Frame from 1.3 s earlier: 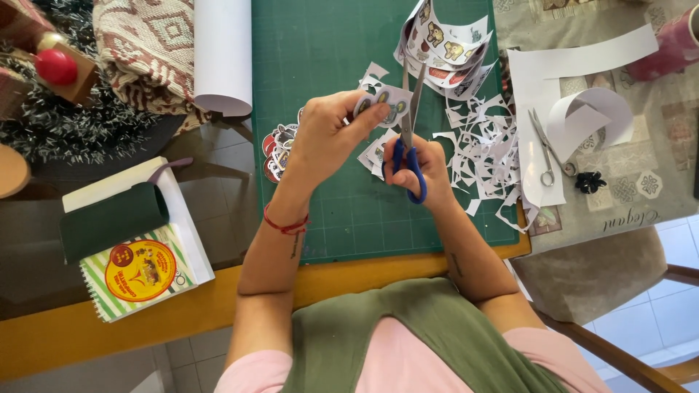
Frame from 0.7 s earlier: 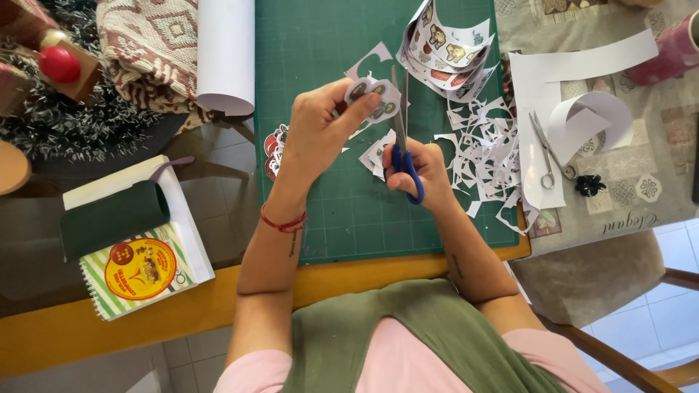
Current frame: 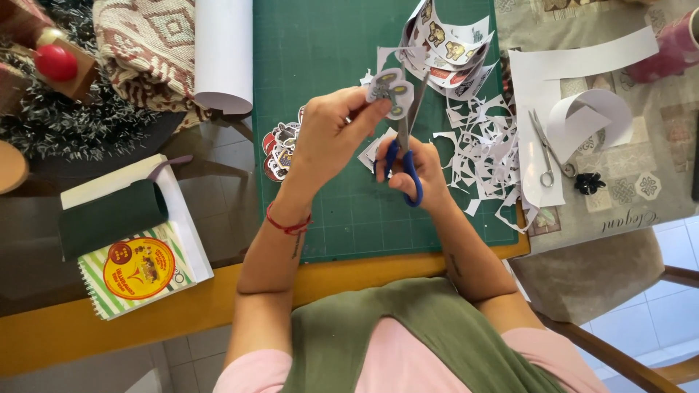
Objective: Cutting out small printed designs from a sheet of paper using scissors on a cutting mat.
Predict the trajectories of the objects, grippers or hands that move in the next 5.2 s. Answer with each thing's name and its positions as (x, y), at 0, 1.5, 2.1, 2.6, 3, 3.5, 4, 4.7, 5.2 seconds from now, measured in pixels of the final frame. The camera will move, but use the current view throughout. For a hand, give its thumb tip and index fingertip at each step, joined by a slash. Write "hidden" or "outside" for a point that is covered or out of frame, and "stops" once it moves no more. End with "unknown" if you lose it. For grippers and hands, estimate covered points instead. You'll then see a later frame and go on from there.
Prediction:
blue-handled scissors: (404, 140) (393, 147) (404, 143) (408, 143) (417, 140) (422, 138) (422, 138) (415, 133) (410, 133)
green and yellow printed sticker: (390, 94) (388, 91) (402, 101) (407, 102) (412, 106) (419, 115) (420, 115) (401, 107) (392, 102)
left hand: (388, 101)/(370, 127) (379, 91)/(374, 114) (394, 107)/(383, 129) (398, 112)/(386, 130) (409, 127)/(395, 137) (417, 126)/(403, 149) (417, 123)/(400, 147) (389, 116)/(377, 125) (379, 103)/(369, 118)
right hand: (387, 184)/(379, 159) (377, 191)/(375, 170) (396, 193)/(378, 162) (399, 193)/(383, 160) (405, 191)/(391, 161) (407, 187)/(398, 165) (403, 178)/(395, 162) (394, 179)/(390, 158) (387, 179)/(389, 161)

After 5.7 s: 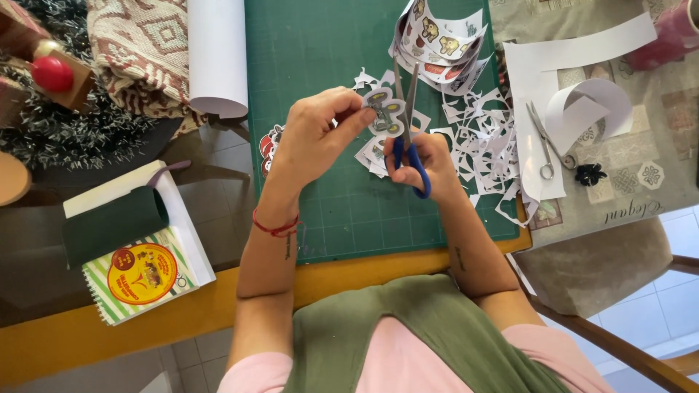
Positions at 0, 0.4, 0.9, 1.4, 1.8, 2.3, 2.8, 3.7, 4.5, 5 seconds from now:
blue-handled scissors: (405, 131) (404, 129) (445, 103) (517, 88) (506, 82) (510, 83) (500, 81) (448, 96) (407, 121) (396, 128)
green and yellow printed sticker: (386, 111) (381, 106) (430, 66) (310, 119) (306, 125) (302, 133) stops
dark printed design on white paper: (380, 152) (380, 152) (380, 152) (380, 152) (380, 152) (404, 128) (407, 115) (407, 75) (384, 66) (363, 75)
left hand: (371, 110)/(361, 124) (366, 103)/(364, 112) (416, 56)/(408, 68) (298, 112)/(298, 119) (343, 122)/(324, 110) (384, 120)/(371, 122) (382, 100)/(379, 109) (370, 64)/(368, 84) (372, 78)/(372, 94) (369, 82)/(363, 85)
right hand: (382, 182)/(382, 158) (387, 178)/(388, 158) (424, 136)/(424, 131) (565, 101)/(495, 80) (552, 91)/(482, 51) (549, 89)/(485, 64) (531, 88)/(469, 69) (429, 124)/(410, 107) (394, 160)/(379, 135) (383, 165)/(376, 149)

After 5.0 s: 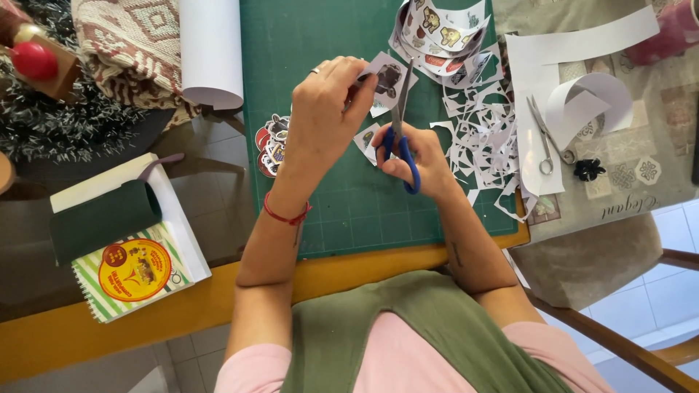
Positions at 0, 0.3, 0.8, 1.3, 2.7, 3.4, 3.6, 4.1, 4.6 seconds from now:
blue-handled scissors: (398, 124) (400, 124) (396, 126) (395, 127) (418, 123) (423, 123) (426, 123) (425, 122) (420, 121)
dark printed design on white paper: (387, 79) (385, 77) (383, 78) (382, 79) (407, 98) (413, 99) (420, 101) (414, 98) (408, 96)
left hand: (371, 78)/(365, 81) (367, 77)/(361, 90) (367, 73)/(364, 84) (367, 73)/(361, 86) (392, 103)/(366, 122) (399, 108)/(376, 128) (404, 110)/(386, 129) (401, 108)/(385, 126) (393, 105)/(376, 126)
right hand: (385, 163)/(376, 146) (387, 164)/(381, 150) (382, 167)/(382, 156) (381, 169)/(383, 157) (407, 176)/(384, 148) (416, 178)/(390, 150) (420, 174)/(393, 145) (408, 173)/(394, 149) (401, 170)/(396, 151)

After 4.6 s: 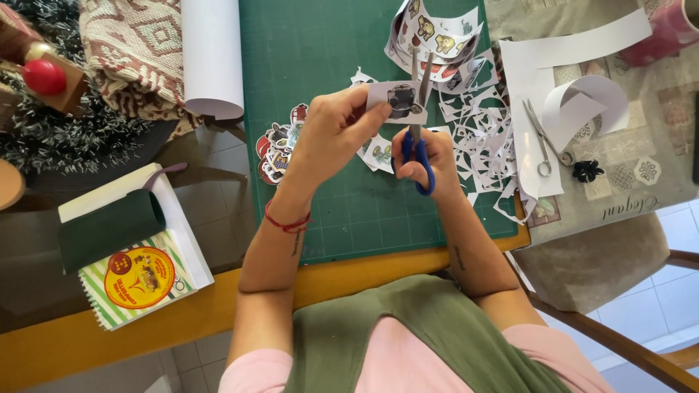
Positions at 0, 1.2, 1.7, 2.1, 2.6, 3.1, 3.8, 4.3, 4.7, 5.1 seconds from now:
blue-handled scissors: (415, 124) (416, 128) (409, 129) (411, 130) (403, 133) (393, 139) (411, 133) (420, 131) (414, 132) (412, 132)
dark printed design on white paper: (400, 100) (397, 106) (387, 100) (390, 105) (387, 96) (382, 92) (398, 98) (401, 104) (396, 107) (392, 102)
left hand: (387, 110)/(371, 130) (385, 106)/(367, 130) (378, 95)/(371, 111) (389, 113)/(385, 111) (382, 95)/(378, 112) (374, 86)/(364, 111) (400, 106)/(384, 121) (400, 111)/(384, 129) (398, 112)/(379, 131) (392, 108)/(372, 126)
right hand: (397, 174)/(393, 155) (409, 175)/(389, 153) (397, 181)/(388, 158) (402, 175)/(388, 153) (397, 180)/(384, 162) (390, 185)/(381, 172) (405, 188)/(377, 157) (414, 186)/(386, 155) (408, 188)/(383, 159) (401, 185)/(387, 158)

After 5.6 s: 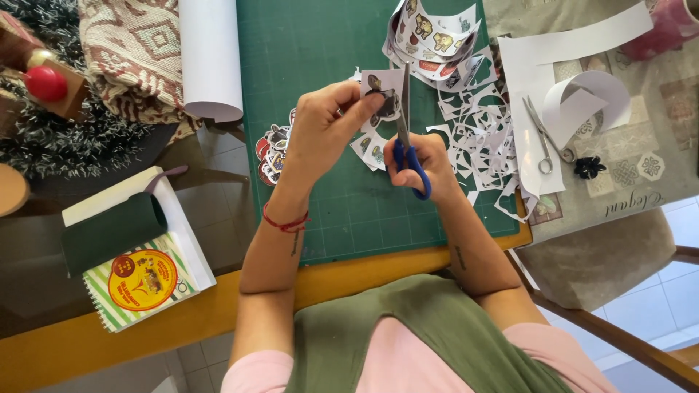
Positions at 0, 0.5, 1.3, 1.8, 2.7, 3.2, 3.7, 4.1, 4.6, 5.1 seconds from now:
dark printed design on white paper: (382, 96) (393, 103) (387, 99) (384, 100) (396, 104) (382, 103) (381, 97) (386, 99) (383, 98) (395, 107)
left hand: (378, 101)/(364, 121) (389, 106)/(370, 129) (379, 97)/(371, 118) (377, 96)/(371, 114) (391, 100)/(382, 121) (383, 97)/(377, 109) (376, 94)/(368, 121) (386, 97)/(368, 124) (383, 96)/(362, 123) (392, 106)/(368, 131)
right hand: (388, 185)/(383, 165) (404, 180)/(383, 155) (393, 183)/(381, 161) (389, 188)/(380, 167) (402, 181)/(380, 155) (386, 189)/(375, 165) (385, 187)/(374, 160) (391, 187)/(372, 157) (385, 188)/(378, 164) (397, 188)/(372, 153)

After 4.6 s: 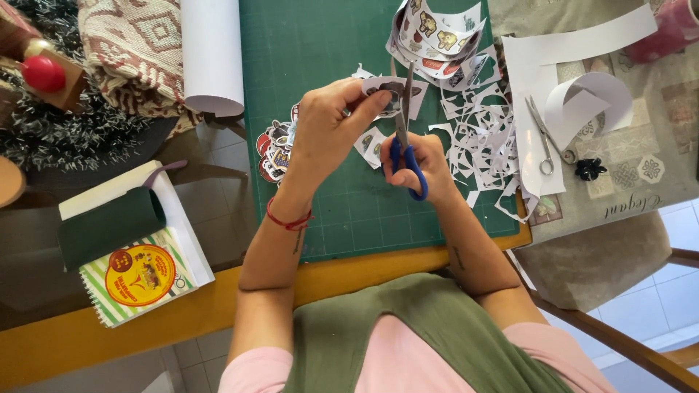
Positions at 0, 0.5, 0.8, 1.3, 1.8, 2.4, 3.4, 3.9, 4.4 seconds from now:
blue-handled scissors: (402, 132) (409, 132) (411, 131) (413, 130) stops
dark printed design on white paper: (388, 96) (399, 105) (401, 107) (405, 110) (416, 114) (419, 115) (406, 110) (398, 110) (404, 116)
left hand: (388, 94)/(366, 121) (397, 104)/(372, 129) (397, 106)/(374, 130) (408, 118)/(399, 107) (402, 110)/(399, 123) (403, 110)/(397, 130) (392, 102)/(392, 115) (387, 99)/(388, 111) (394, 105)/(393, 118)
right hand: (387, 186)/(380, 163) (399, 187)/(375, 152) (400, 188)/(381, 156) (400, 186)/(388, 162) (404, 181)/(398, 161) (408, 180)/(392, 162) (396, 177)/(389, 155) (395, 177)/(386, 156) (405, 175)/(387, 153)

